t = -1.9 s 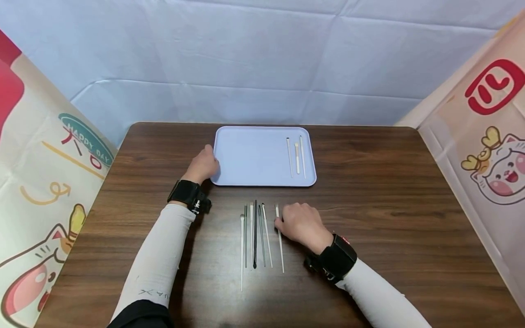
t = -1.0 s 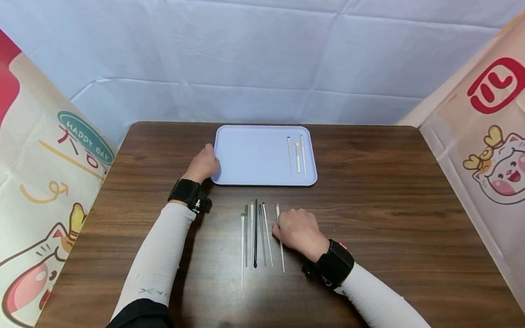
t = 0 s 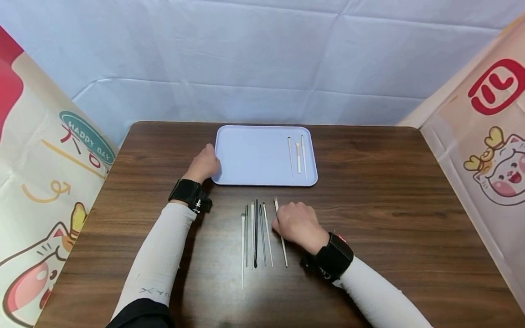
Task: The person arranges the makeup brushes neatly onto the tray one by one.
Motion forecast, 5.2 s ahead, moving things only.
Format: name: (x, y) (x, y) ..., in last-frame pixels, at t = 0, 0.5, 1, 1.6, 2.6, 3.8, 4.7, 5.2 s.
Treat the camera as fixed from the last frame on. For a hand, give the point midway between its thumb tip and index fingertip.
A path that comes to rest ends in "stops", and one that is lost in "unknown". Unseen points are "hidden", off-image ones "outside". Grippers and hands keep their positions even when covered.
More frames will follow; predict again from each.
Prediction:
cream makeup brush with beige bristles: (281, 232) (281, 222) (282, 207) (282, 185) (282, 160) (284, 157) stops
right hand: (290, 223) (289, 213) (290, 196) (290, 176) (290, 154) (291, 150) (291, 149) (292, 146)

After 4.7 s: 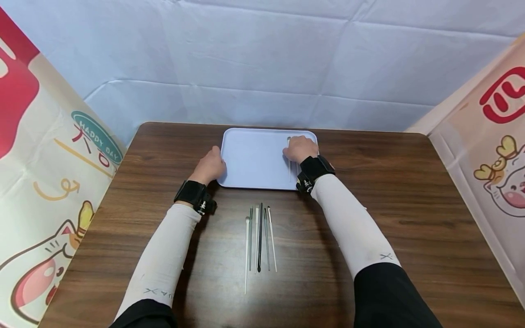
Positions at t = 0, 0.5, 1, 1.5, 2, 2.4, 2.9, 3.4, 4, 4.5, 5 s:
right hand: (297, 153) (299, 150) (300, 158) (297, 179) (293, 204) (289, 217) (286, 228) (284, 237) stops

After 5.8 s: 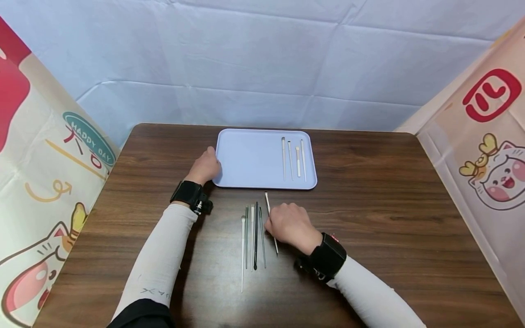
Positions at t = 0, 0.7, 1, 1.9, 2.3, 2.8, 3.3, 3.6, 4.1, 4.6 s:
white makeup brush with dark bristles: (272, 224) (273, 206) (275, 192) (275, 170) (277, 163) stops
right hand: (281, 224) (283, 205) (284, 192) (283, 168) (284, 162) stops

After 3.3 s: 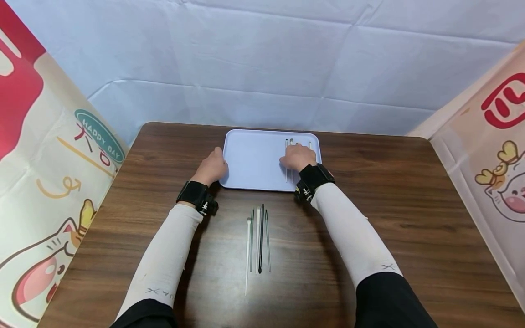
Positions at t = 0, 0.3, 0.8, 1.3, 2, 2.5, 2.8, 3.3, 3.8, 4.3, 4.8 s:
right hand: (294, 161) (293, 161) (293, 162) (292, 163) (292, 162) (291, 161) (292, 165) (289, 179) (287, 197) (284, 217) (282, 230)

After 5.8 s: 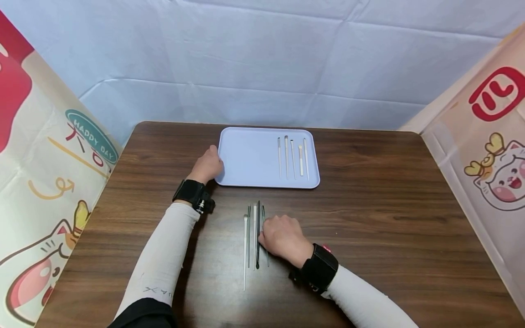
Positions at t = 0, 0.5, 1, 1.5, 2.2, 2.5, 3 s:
slim gray-green makeup brush: (266, 237) (267, 235) (267, 227) (265, 210) (266, 184) (268, 175) (269, 162)
right hand: (275, 236) (276, 236) (276, 226) (273, 208) (274, 182) (275, 174) (276, 161)

